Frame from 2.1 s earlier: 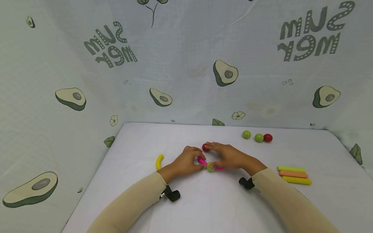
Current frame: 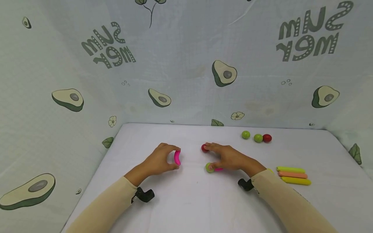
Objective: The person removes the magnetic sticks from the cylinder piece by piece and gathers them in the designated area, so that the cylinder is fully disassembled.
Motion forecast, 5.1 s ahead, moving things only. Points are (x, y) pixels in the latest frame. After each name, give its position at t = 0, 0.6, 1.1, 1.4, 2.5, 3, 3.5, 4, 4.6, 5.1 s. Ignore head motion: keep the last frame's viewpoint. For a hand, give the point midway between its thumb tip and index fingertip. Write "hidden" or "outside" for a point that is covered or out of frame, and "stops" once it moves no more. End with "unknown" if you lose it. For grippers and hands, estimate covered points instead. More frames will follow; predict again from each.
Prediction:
pink curved magnetic stick: (177, 158) (163, 158) (155, 161) (153, 162) hidden (154, 163) stops
green magnetic ball: (209, 168) (209, 168) hidden hidden (208, 167) (208, 168) (203, 166) (202, 165) (201, 164) (200, 162)
left hand: (186, 160) (171, 161) (162, 163) (160, 164) (175, 164) (192, 171) (204, 170) (212, 168) (211, 168) (209, 165)

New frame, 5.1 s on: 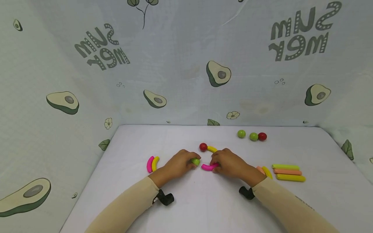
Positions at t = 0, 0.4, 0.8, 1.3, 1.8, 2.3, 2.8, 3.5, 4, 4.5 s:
green magnetic ball: (196, 162) (190, 155) (184, 144) (174, 136) (169, 133) (168, 134) stops
pink curved magnetic stick: (209, 168) (210, 167) (210, 168) (209, 168) (209, 170) (209, 170) (209, 169) (210, 169) (204, 167) (200, 162)
green magnetic ball: hidden hidden hidden hidden hidden hidden hidden (221, 164) (216, 165) (209, 169)
red magnetic ball: (203, 147) (203, 147) (203, 147) (203, 147) (203, 148) (203, 149) (203, 148) (203, 148) (208, 146) (218, 152)
yellow curved magnetic stick: (213, 150) (213, 149) (213, 149) (213, 150) (213, 151) (213, 151) (213, 151) (213, 150) (215, 152) (221, 157)
left hand: (205, 164) (199, 155) (192, 145) (181, 136) (177, 134) (174, 134) (174, 133) (180, 134) (194, 152) (204, 168)

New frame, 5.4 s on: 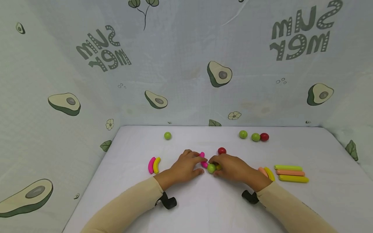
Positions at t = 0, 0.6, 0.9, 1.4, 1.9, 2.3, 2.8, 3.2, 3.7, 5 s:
pink curved magnetic stick: (203, 162) (203, 161) (203, 161) (202, 161) (200, 159) (195, 157) (187, 156) (178, 156) (167, 156) (150, 159)
left hand: (212, 167) (213, 166) (213, 166) (213, 167) (209, 166) (204, 163) (196, 162) (187, 162) (176, 163) (158, 167)

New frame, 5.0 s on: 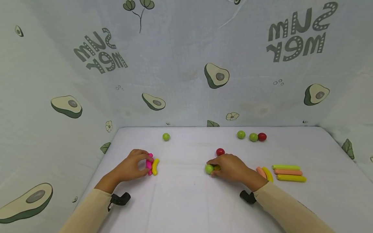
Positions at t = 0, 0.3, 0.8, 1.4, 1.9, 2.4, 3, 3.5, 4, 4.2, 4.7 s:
pink curved magnetic stick: (149, 161) (145, 162) (142, 169) stops
green magnetic ball: (209, 169) (209, 169) (209, 169) (209, 170) (208, 169) (208, 170) (211, 176) stops
red magnetic ball: (220, 152) (220, 152) (220, 152) (220, 154) (220, 153) (220, 153) (210, 155) stops
left hand: (156, 168) (152, 168) (150, 173) (150, 171) (152, 167) (161, 162) (195, 176) (216, 180) (220, 180) stops
right hand: (217, 172) (217, 171) (217, 172) (216, 173) (217, 172) (225, 169) (222, 174) stops

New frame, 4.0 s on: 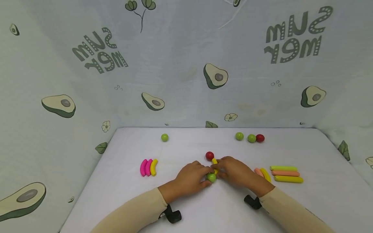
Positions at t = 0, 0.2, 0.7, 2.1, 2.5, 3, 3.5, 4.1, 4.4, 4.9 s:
green magnetic ball: (212, 177) (212, 177) (211, 178) (172, 142) (164, 138) (156, 136) (156, 136) (158, 137) stops
left hand: (219, 180) (219, 181) (219, 181) (179, 144) (170, 140) (162, 137) (161, 137) (162, 138) (162, 137) (172, 136)

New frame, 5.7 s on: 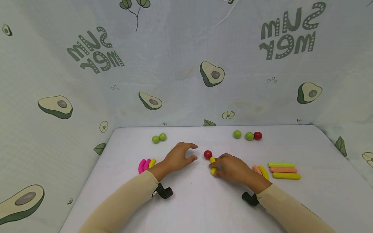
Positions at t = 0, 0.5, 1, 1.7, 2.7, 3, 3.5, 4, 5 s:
red magnetic ball: (207, 155) (208, 155) (208, 155) (208, 153) (182, 134) (172, 131) (159, 128) (148, 130) (149, 137)
left hand: (204, 154) (212, 156) (216, 156) (215, 153) (189, 135) (179, 132) (165, 129) (154, 130) (155, 138)

